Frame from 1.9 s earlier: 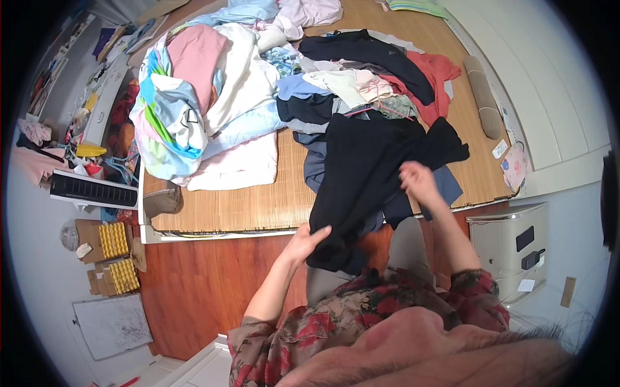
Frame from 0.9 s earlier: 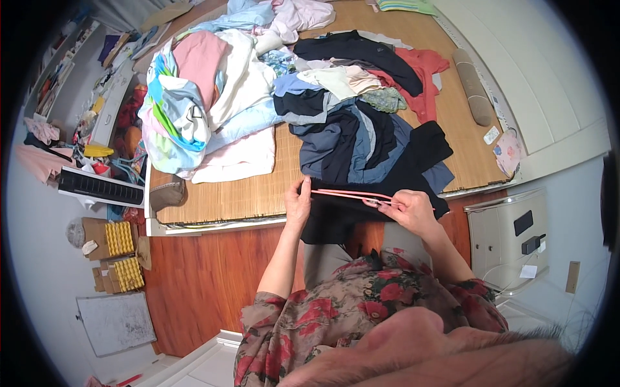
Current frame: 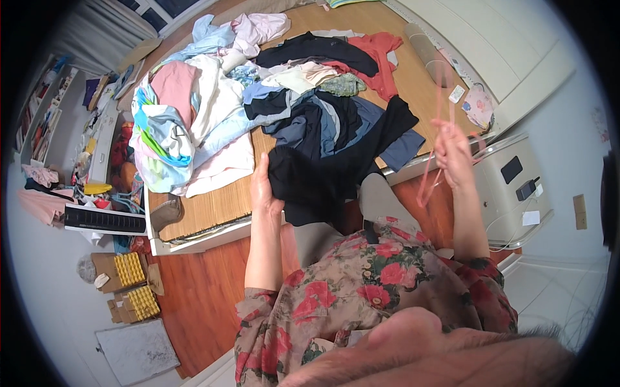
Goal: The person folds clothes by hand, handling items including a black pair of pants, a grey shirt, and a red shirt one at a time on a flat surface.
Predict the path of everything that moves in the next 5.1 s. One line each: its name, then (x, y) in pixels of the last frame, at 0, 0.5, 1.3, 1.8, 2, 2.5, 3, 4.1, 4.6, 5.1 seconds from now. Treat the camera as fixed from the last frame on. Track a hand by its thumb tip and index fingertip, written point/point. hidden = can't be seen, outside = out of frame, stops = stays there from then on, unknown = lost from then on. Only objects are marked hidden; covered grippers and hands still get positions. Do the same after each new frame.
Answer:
black pants: (325, 179) (321, 172) (350, 147) (336, 140) (333, 143) (361, 117) (365, 125) (269, 78) (300, 102) (294, 83)
pink hanger: (443, 135) (390, 155) (427, 138) (439, 109) stops
left hand: (265, 154)/(278, 152) (281, 150)/(289, 143) (313, 124)/(320, 115) (310, 112)/(320, 104) (292, 113)/(302, 103) (372, 188)/(364, 156) (312, 179)/(299, 178) (137, 39)/(134, 28) (159, 75)/(155, 66) (117, 34)/(116, 30)
right hand: (445, 126)/(432, 126) (398, 158)/(390, 160) (434, 110)/(432, 112) (359, 139)/(352, 113) (346, 126)/(347, 124) (350, 55)/(340, 54) (397, 21)/(389, 14) outside (433, 26)/(413, 11) outside

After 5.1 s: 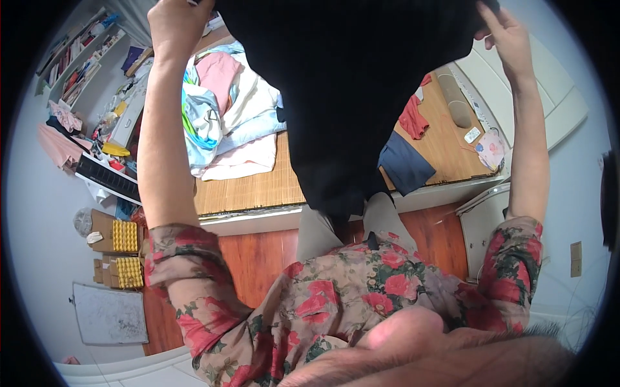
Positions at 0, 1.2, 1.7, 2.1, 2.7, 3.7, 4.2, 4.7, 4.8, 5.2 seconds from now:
black pants: (344, 87) (350, 139) (299, 161) (307, 173) (286, 197) (360, 199) (358, 201) (352, 207) (349, 205) (353, 202)
left hand: outside (338, 61)/(334, 60) (195, 77)/(197, 74) (138, 124)/(145, 101) (143, 161)/(145, 158) (312, 210)/(304, 190) (323, 194)/(316, 175) (279, 208)/(257, 204) (271, 215)/(251, 214) (267, 215)/(258, 218)
right hand: (480, 4)/(474, 12) (369, 140)/(380, 121) (359, 208)/(359, 201) (384, 198)/(383, 191) (403, 190)/(402, 189) (453, 204)/(457, 204) (432, 180)/(440, 177) (433, 183)/(439, 182) (432, 175)/(437, 173) (442, 167)/(448, 167)

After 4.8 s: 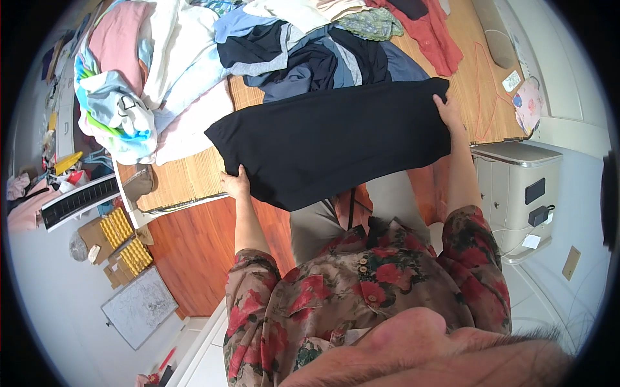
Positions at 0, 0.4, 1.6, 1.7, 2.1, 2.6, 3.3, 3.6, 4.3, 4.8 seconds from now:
black pants: (331, 138) (337, 135) (317, 132) (314, 133) (315, 133) (318, 133) (338, 122) (336, 125) (321, 128) (313, 126)
left hand: (242, 163)/(220, 169) (237, 165)/(229, 171) (376, 116)/(359, 111) (374, 118)/(357, 112) (376, 100)/(366, 95) (379, 144)/(363, 119) (375, 152)/(372, 131) (363, 171)/(367, 162) (361, 112)/(363, 114) (351, 132)/(348, 126)
right hand: (436, 97)/(441, 92) (449, 88)/(456, 87) (377, 157)/(381, 131) (390, 155)/(396, 132) (369, 162)/(370, 146) (403, 104)/(412, 103) (439, 104)/(442, 102) (422, 119)/(424, 120) (398, 121)/(401, 104) (386, 124)/(395, 116)

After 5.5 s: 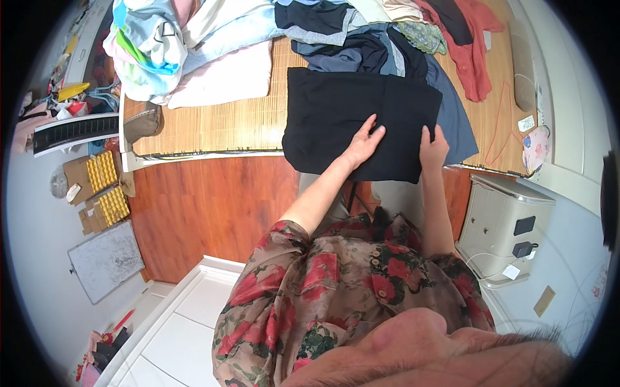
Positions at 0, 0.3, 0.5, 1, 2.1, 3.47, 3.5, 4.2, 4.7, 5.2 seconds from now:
black pants: (356, 118) (334, 115) (339, 116) (335, 116) (325, 115) (415, 119) (416, 118) (424, 139) (450, 148) (449, 147)
pink hanger: (504, 129) (504, 129) (504, 129) (504, 129) (504, 129) (504, 129) (504, 129) (504, 129) (538, 155) (535, 145)
left hand: (383, 130)/(373, 117) (313, 114)/(336, 119) (328, 125)/(331, 126) (310, 130)/(286, 121) (304, 123)/(291, 119) (407, 126)/(406, 118) (411, 125)/(409, 117) (419, 139)/(418, 131) (452, 144)/(451, 136) (454, 140)/(448, 133)
right hand: (423, 127)/(427, 125) (346, 142)/(348, 113) (380, 126)/(390, 116) (359, 120)/(362, 111) (343, 120)/(358, 109) (442, 139)/(440, 117) (444, 138)/(442, 117) (485, 149)/(486, 158) (528, 161)/(522, 156) (480, 172)/(468, 155)

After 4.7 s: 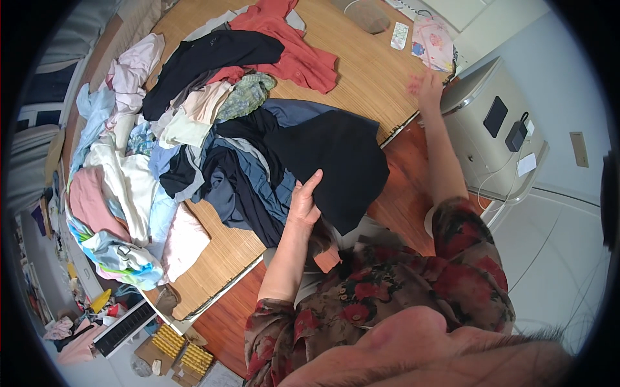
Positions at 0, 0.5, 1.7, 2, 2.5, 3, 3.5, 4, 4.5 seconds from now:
black pants: (336, 164) (340, 160) (374, 86) stops
bunch of mixed clothes: (205, 106) (205, 106) (205, 106) (205, 106) (205, 106) (205, 106) (207, 103) (198, 111) (164, 196)
navy shorts with logo: (209, 58) (209, 58) (209, 58) (209, 58) (209, 58) (209, 58) (209, 58) (209, 58) (159, 159)
left hand: (321, 173)/(322, 161) (326, 161)/(324, 154) (275, 203)/(245, 192) (274, 210)/(242, 193) (266, 219)/(239, 211) (267, 223)/(242, 214) unknown
right hand: (426, 70)/(419, 71) (379, 153)/(359, 149) (298, 131)/(292, 112) (245, 133)/(225, 109) (228, 126)/(199, 111) (204, 97)/(189, 83) (222, 84)/(205, 64) (217, 101)/(213, 93) (206, 198)/(204, 181)

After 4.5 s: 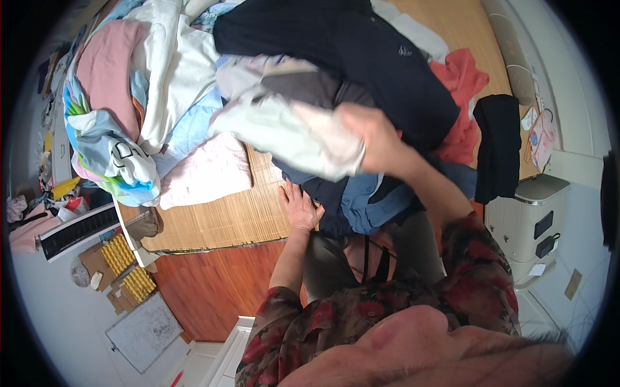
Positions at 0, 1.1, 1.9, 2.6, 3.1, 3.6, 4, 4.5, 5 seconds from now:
bunch of mixed clothes: (320, 126) (309, 247) outside stops
navy shorts with logo: (354, 58) (321, 139) (336, 218) (330, 230) (361, 219) (389, 314) (382, 324) (372, 374) outside
blue hanger: hidden (267, 46) (267, 46) (337, 120) (369, 82) (361, 172) (348, 210) (345, 262) (369, 324)
left hand: (321, 206)/(303, 188) (259, 227)/(259, 218) (341, 231)/(343, 221) (343, 231)/(333, 219) (284, 250)/(248, 226) (347, 266)/(324, 257) (353, 265)/(343, 258) (340, 335)/(345, 341) (376, 357)/(382, 363)
right hand: (328, 154)/(339, 130) (393, 158)/(403, 145) (385, 267)/(382, 264) (370, 198)/(361, 184) (451, 181)/(454, 161) (437, 251)/(440, 232) (436, 270)/(445, 249) (434, 305)/(441, 286) (427, 329)/(419, 325)

